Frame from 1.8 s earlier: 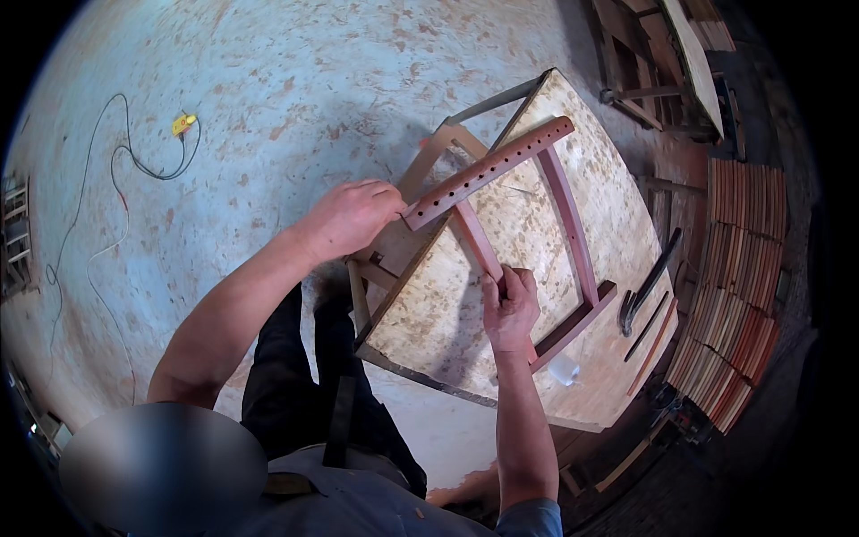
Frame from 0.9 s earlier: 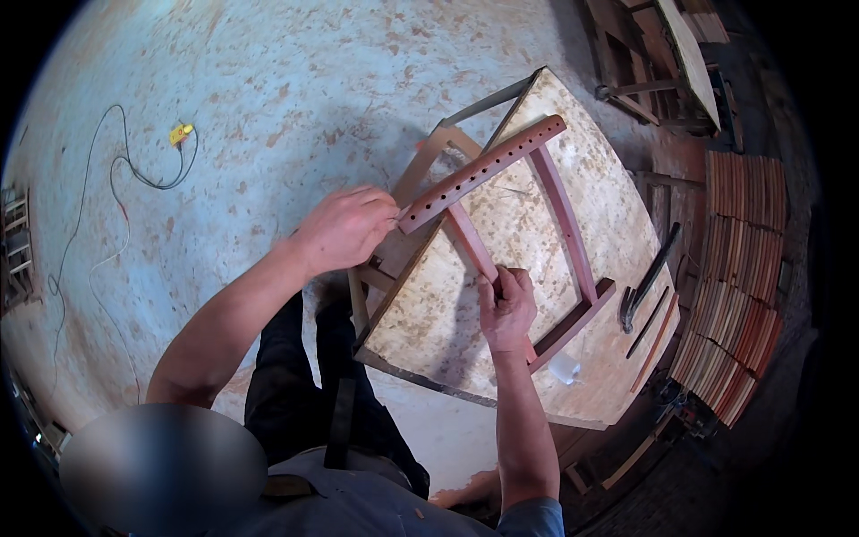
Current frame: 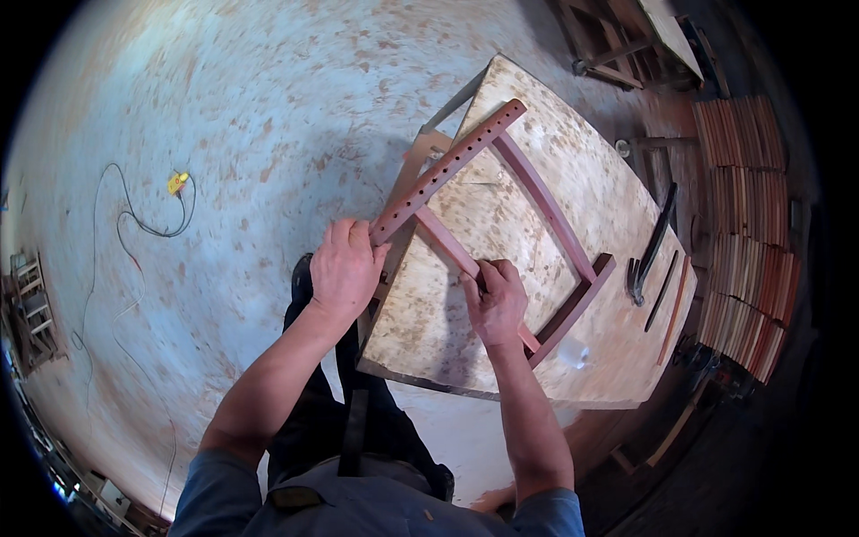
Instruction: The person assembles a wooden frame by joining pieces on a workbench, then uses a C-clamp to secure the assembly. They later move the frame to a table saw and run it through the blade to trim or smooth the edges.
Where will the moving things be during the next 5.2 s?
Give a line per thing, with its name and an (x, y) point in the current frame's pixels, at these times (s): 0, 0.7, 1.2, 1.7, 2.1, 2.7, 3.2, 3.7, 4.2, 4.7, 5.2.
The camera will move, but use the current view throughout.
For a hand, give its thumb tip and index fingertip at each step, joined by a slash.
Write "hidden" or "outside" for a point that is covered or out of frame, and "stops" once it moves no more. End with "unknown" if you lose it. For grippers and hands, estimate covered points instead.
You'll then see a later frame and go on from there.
reddish wooden frame: (497, 231) (506, 229) (517, 232) (517, 234) (514, 231) (515, 248) (522, 271) (522, 271) hidden hidden hidden
left hand: (381, 251)/(365, 225) (383, 249)/(371, 227) (370, 233)/(375, 236) (374, 233)/(376, 238) (378, 221)/(376, 230) (219, 284)/(214, 282) (162, 194)/(156, 198) (190, 41)/(189, 45) outside outside outside
right hand: (467, 278)/(478, 265) (470, 277)/(479, 266) (475, 277)/(484, 267) (475, 280)/(484, 267) (472, 275)/(484, 266) (513, 285)/(531, 273) (304, 111)/(328, 99) outside outside outside outside

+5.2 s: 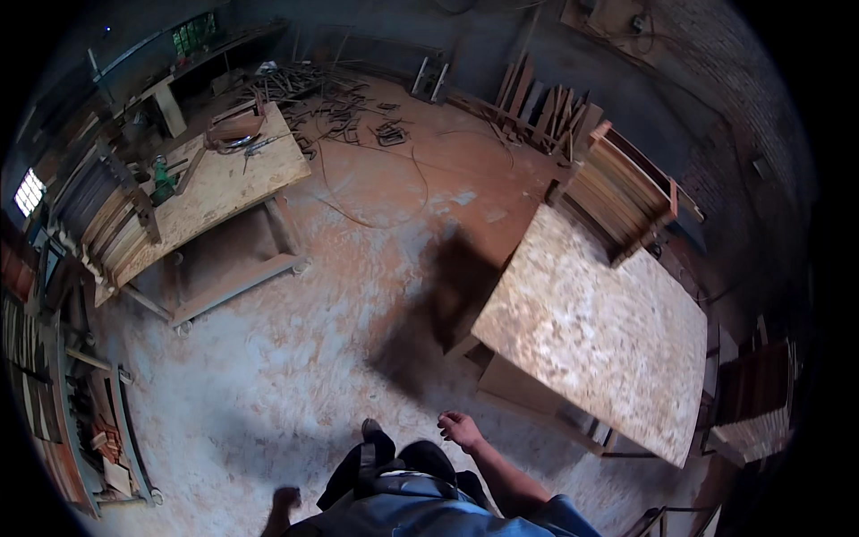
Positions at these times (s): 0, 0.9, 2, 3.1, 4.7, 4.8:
dark metal C-clamp: hidden (388, 132) (388, 132) (389, 123) (395, 385) (402, 403)
left hand: (297, 502)/(296, 498) (337, 171)/(335, 174) (359, 164)/(358, 169) (408, 158)/(412, 160) (419, 379)/(413, 387) (424, 401)/(418, 409)
right hand: (440, 417)/(439, 419) (433, 166)/(431, 170) (396, 133)/(398, 135) (395, 118)/(393, 121) (351, 390)/(347, 415) (354, 408)/(351, 433)

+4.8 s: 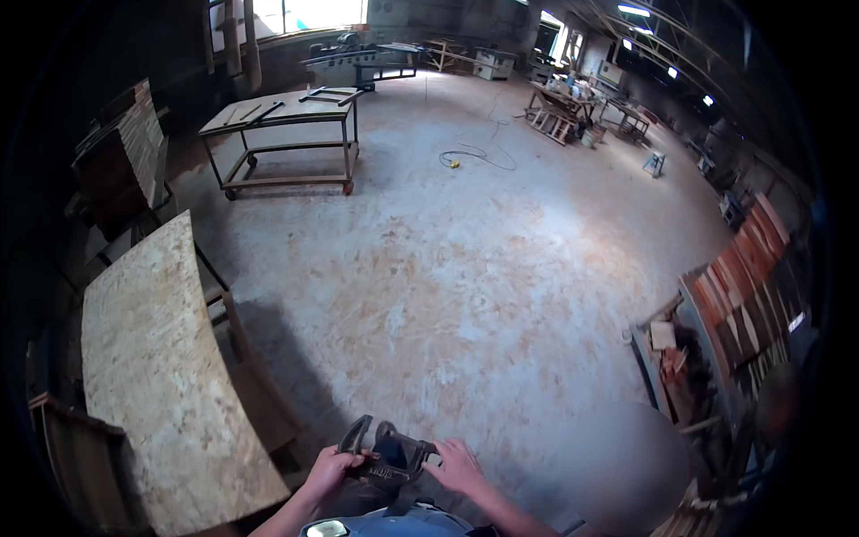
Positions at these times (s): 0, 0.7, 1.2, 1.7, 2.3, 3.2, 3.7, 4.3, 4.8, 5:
dark metal C-clamp: (380, 466) (391, 193) (388, 130) (390, 105) (393, 100) (379, 91) (363, 88) (357, 89) stops
left hand: (360, 465)/(368, 460) (377, 165)/(380, 169) (379, 114)/(381, 120) (378, 97)/(380, 100) (348, 94)/(344, 99) (341, 99)/(338, 102) (348, 91)/(345, 95) (367, 91)/(364, 92) stops
right hand: (428, 470)/(437, 447) (425, 199)/(424, 199) (414, 125)/(413, 124) (407, 98)/(405, 99) (395, 86)/(399, 88) (377, 80)/(379, 81) (353, 81)/(352, 82) (345, 85)/(342, 90) (333, 94)/(335, 96) (332, 94)/(332, 96)

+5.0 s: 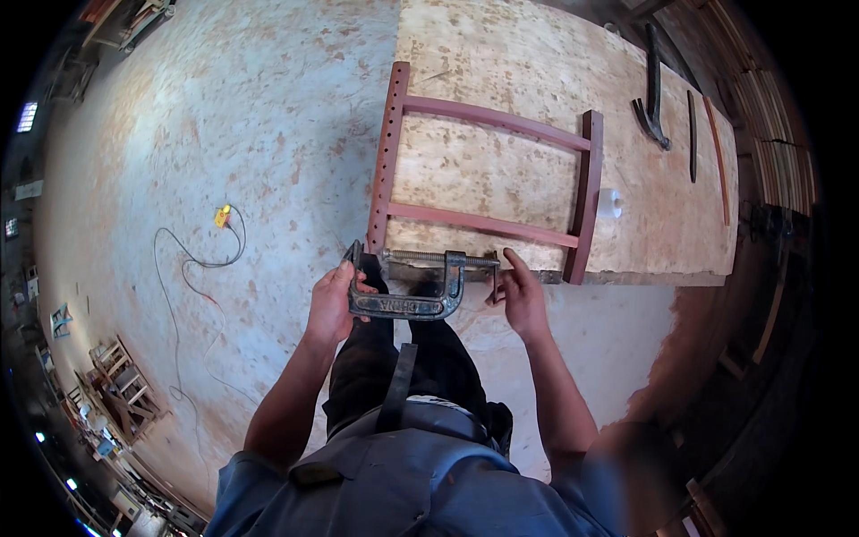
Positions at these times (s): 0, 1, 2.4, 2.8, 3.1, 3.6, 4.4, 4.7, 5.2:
dark metal C-clamp: (405, 297) (397, 300) (400, 288) (400, 287) (401, 282) stops
left hand: (343, 261)/(360, 274) (337, 255)/(353, 274) (345, 249)/(364, 248) (345, 249)/(363, 248) (343, 246)/(362, 247) (346, 245)/(365, 244) (347, 247)/(369, 247) stops
right hand: (500, 278)/(499, 253) (507, 271)/(504, 248) (490, 286)/(487, 267) (487, 287)/(483, 270) (487, 281)/(485, 265) (491, 262)/(491, 257) (487, 283)/(489, 268) (487, 271)/(491, 262) (491, 248)/(497, 254)

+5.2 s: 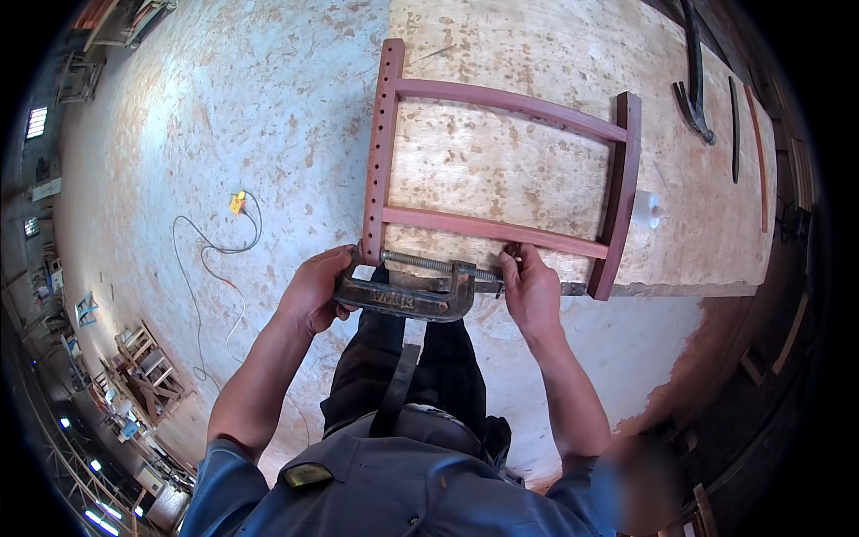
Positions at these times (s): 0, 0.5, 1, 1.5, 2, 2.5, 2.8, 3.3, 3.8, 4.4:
dark metal C-clamp: (405, 293) (405, 291) (406, 293) (405, 291) (405, 289) (399, 284) (381, 282) (380, 280) (387, 273) (400, 278)
left hand: (345, 254)/(370, 253) (346, 254)/(370, 253) (346, 255)/(371, 258) (346, 252)/(370, 257) (344, 252)/(370, 259) (338, 246)/(365, 255) (322, 238)/(349, 248) (316, 234)/(345, 245) (328, 234)/(348, 243) (334, 240)/(354, 250)
right hand: (505, 255)/(512, 260) (510, 255)/(504, 268) (513, 279)/(513, 257) (503, 304)/(492, 293) (498, 307)/(498, 292) (493, 308)/(496, 293) (468, 313)/(474, 298) (470, 287)/(474, 276) (487, 258)/(476, 263) (496, 258)/(482, 266)

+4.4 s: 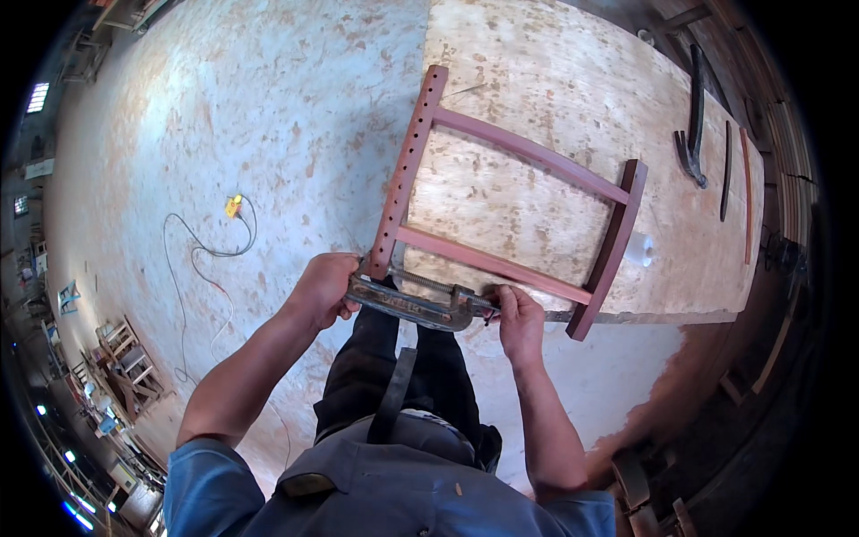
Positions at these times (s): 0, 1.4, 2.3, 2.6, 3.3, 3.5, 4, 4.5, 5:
reddish wooden frame: (513, 204) (526, 201) (513, 202) (526, 202) (517, 191) (525, 192) (524, 202) stops
dark metal C-clamp: (413, 301) (439, 277) (434, 301) (435, 302) (432, 285) (437, 291) stops
black claw hammer: (695, 124) (695, 124) (695, 124) (695, 124) (695, 124) (695, 124) (695, 124) (682, 115) outside
left hand: (353, 261)/(371, 271) (455, 304)/(451, 302) (449, 310)/(444, 284) (427, 254)/(427, 231) (434, 242)/(427, 223) (441, 240)/(438, 217) (655, 154)/(673, 139) (668, 131)/(667, 120) outside
right hand: (503, 286)/(489, 292) (530, 281)/(507, 305) (527, 301)/(508, 313) (512, 387)/(498, 386) (438, 424)/(428, 421) (459, 423)/(450, 418) (349, 413)/(343, 407) (266, 362)/(261, 353) (286, 306)/(290, 298)

